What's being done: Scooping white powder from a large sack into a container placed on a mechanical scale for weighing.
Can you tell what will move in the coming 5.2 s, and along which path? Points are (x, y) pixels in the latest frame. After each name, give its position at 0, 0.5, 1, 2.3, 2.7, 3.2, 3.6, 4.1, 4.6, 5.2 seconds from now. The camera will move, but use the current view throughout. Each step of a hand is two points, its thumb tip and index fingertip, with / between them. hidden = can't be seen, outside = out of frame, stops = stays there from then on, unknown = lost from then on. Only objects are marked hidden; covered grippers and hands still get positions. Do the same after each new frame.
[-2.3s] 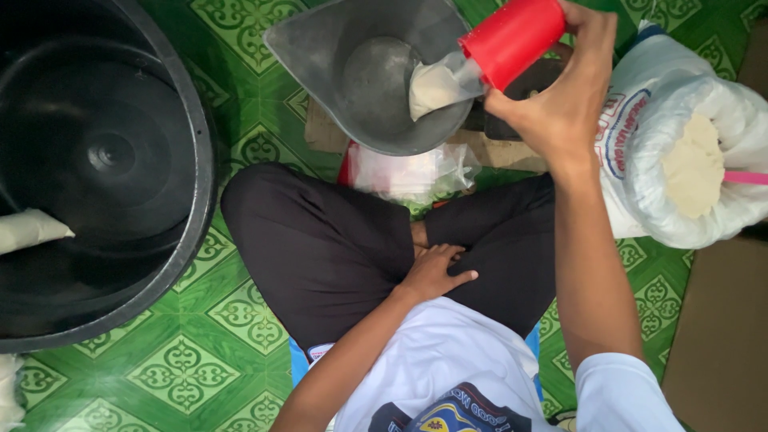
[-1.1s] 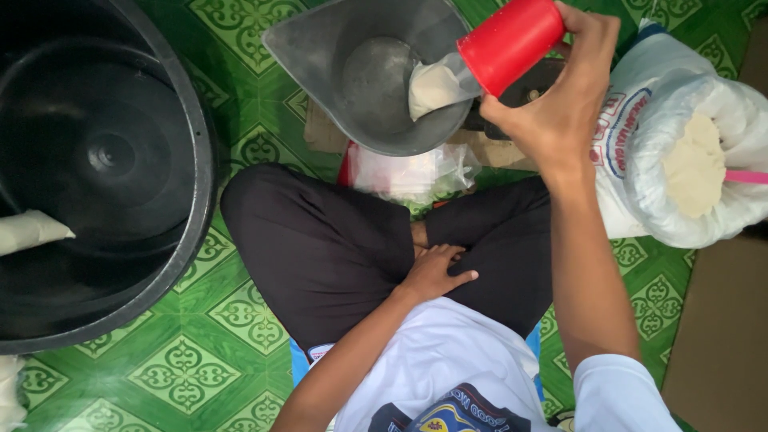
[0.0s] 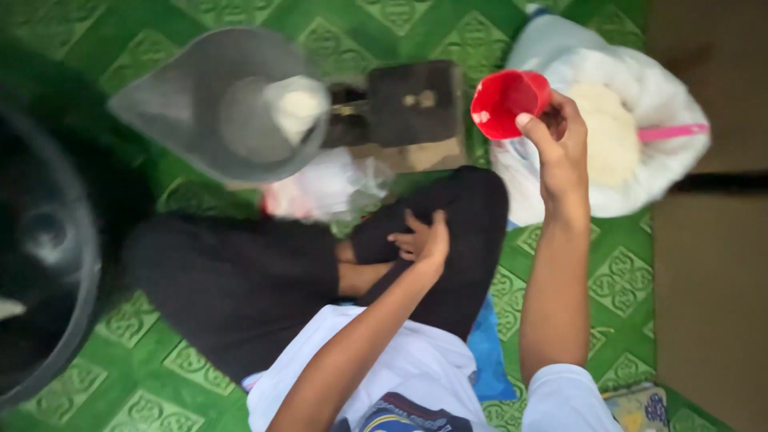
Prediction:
red plastic cup: (510, 103) (653, 120) (602, 129) (627, 114) (655, 109) (618, 128) (650, 125) (636, 131) (632, 132) (615, 120)
left hand: (440, 211)/(406, 213) (427, 203)/(401, 208) (425, 206)/(404, 205) (426, 205)/(407, 203) (426, 203)/(408, 202) (423, 204)/(405, 202) (424, 204)/(405, 203) (424, 205)/(404, 202) (423, 201)/(404, 205) (434, 200)/(409, 199)
right hand: (515, 115)/(535, 90) (618, 139)/(692, 114) (585, 155)/(631, 123) (595, 134)/(656, 108) (623, 137)/(693, 100) (593, 141)/(639, 133) (633, 141)/(674, 131) (650, 143)/(644, 131) (642, 143)/(651, 132) (638, 127)/(632, 114)

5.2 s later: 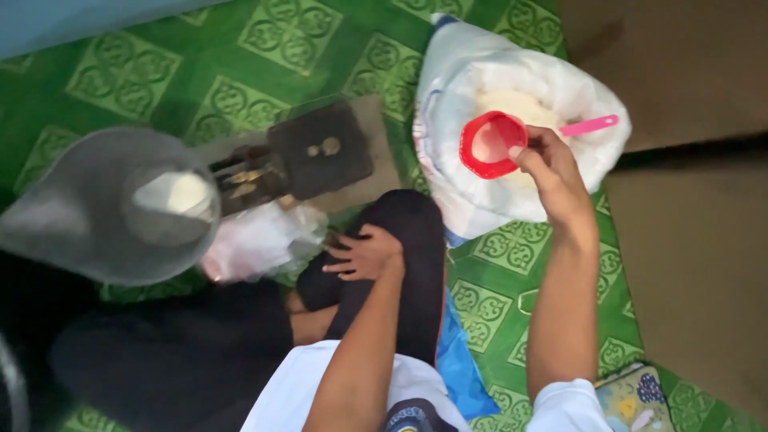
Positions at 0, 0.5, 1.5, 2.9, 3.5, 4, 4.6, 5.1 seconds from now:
red plastic cup: (493, 144) (332, 180) (136, 168) (110, 189) (97, 198) stops
left hand: (364, 234)/(341, 238) (389, 256)/(368, 239) (339, 322)/(333, 336) (335, 323)/(328, 340) stops
right hand: (511, 151)/(513, 132) (334, 188)/(355, 157) (158, 197)/(137, 135) (137, 214)/(99, 164) (126, 219)/(75, 173) (135, 219)/(93, 175) (131, 220)/(86, 182) (132, 216)/(73, 172)

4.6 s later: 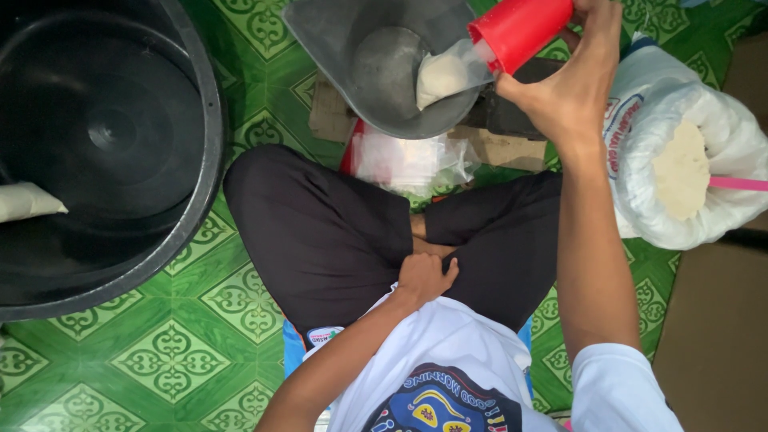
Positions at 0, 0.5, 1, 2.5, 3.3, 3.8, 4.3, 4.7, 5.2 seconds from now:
right hand: (500, 65)/(564, 4) (498, 62)/outside (515, 62)/(575, 11) (496, 63)/outside (503, 59)/outside (505, 61)/outside (521, 63)/(577, 11) (516, 63)/outside (506, 64)/outside

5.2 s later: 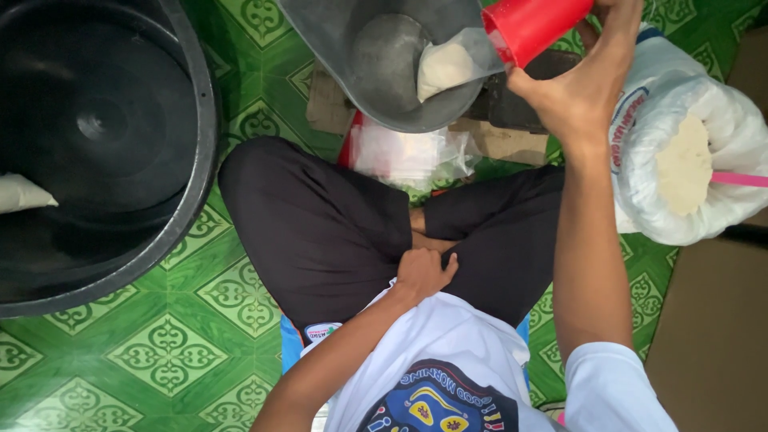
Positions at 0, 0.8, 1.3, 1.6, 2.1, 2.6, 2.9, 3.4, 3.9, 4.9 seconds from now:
red plastic cup: (536, 22) (535, 23) (530, 27) (531, 25) (544, 26) (610, 72) (694, 144) (751, 161) outside (744, 189)
left hand: (455, 256)/(432, 269) (455, 257)/(432, 267) (455, 256)/(432, 268) (454, 256)/(432, 267) (455, 256)/(432, 269) (453, 259)/(428, 274) (458, 255)/(427, 273) (447, 259)/(421, 266) (441, 260)/(421, 266) (440, 264)/(419, 271)
right hand: (513, 55)/outside (514, 53)/outside (507, 62)/(575, 3) (505, 56)/(577, 1) (543, 56)/(583, 5) (624, 94)/(617, 73) (706, 154)/(710, 149) (716, 175)/outside (741, 201)/outside (710, 191)/(766, 198)

